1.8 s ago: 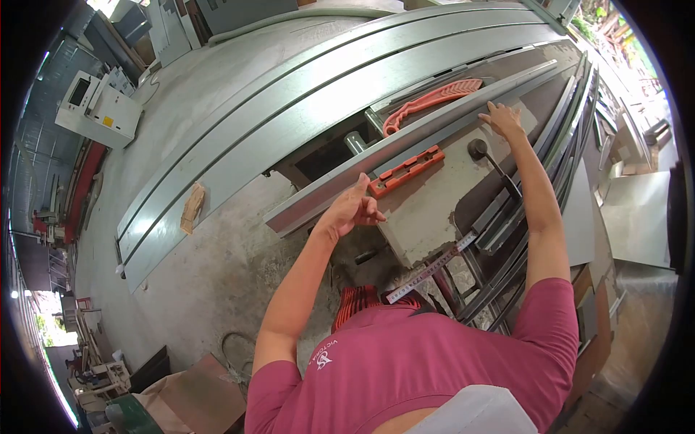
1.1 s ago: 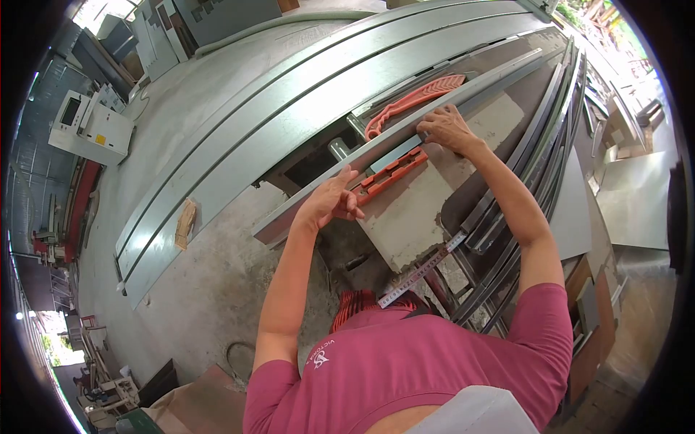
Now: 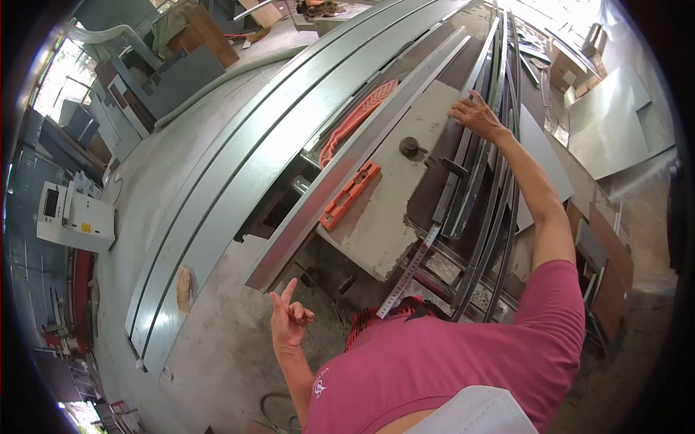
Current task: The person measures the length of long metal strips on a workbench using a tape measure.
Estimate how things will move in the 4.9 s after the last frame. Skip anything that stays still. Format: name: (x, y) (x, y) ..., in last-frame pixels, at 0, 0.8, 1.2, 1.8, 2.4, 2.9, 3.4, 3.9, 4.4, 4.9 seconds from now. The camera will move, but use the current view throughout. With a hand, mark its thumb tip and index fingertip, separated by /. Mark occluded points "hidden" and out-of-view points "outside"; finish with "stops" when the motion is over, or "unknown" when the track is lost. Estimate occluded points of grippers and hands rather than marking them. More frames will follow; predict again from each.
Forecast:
shorter gray metal strip: (467, 98) (472, 116) (472, 116) (472, 116) (472, 116) (472, 116) (472, 116) (472, 116) hidden hidden
long dark metal strip: (517, 157) (517, 157) (517, 157) (516, 203) (512, 194) (384, 279) (252, 401) outside outside (156, 419)
left hand: (267, 294)/(295, 282) (268, 311)/(291, 297) (278, 287)/(302, 275) (329, 278)/(352, 269) (291, 295)/(315, 282) (315, 321)/(362, 327) (262, 369)/(283, 383) outside (195, 427)/(197, 418) (177, 417)/(169, 403)
right hand: (459, 121)/(451, 113) (483, 151)/(474, 145) (514, 197)/(529, 183) (494, 212)/(497, 218) (505, 215)/(508, 219) (425, 258)/(408, 255) (328, 349)/(321, 334) (288, 413)/(281, 393) (230, 396)/(231, 388) (183, 399)/(187, 395)

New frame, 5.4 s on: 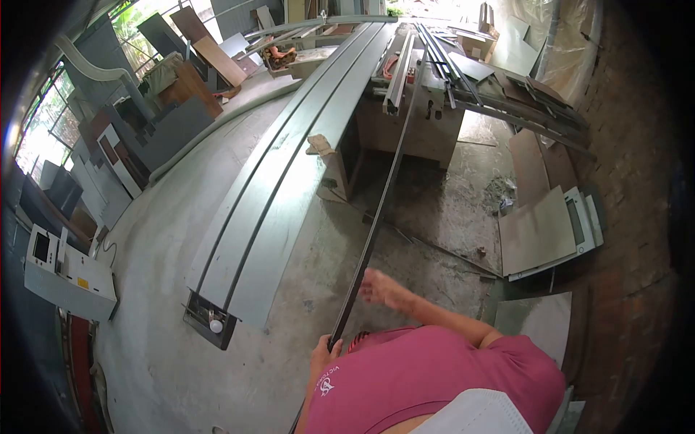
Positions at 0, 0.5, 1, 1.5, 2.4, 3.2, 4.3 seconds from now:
long dark metal strip: (371, 237) (383, 265) (374, 298) (369, 329) (354, 351) (309, 372) (309, 347)
left hand: (342, 341)/(331, 337) (338, 410)/(326, 407) (321, 432)/(315, 429) outside outside outside outside
right hand: (368, 272)/(360, 275) (397, 245)/(385, 254) (376, 292)/(369, 300) (364, 334)/(360, 335) (344, 363)/(344, 360) (313, 363)/(308, 362) (328, 316)/(329, 305)

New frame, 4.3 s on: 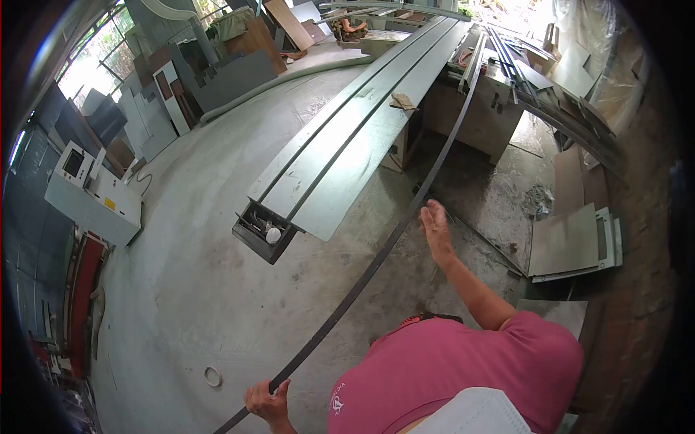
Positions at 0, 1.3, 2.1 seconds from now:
long dark metal strip: (389, 247) (408, 200) (425, 163)
left hand: (290, 380)/(270, 385) (329, 305)/(308, 315) (361, 244)/(342, 253)
right hand: (422, 210)/(421, 206) (398, 223)/(393, 213) (421, 175)/(416, 168)

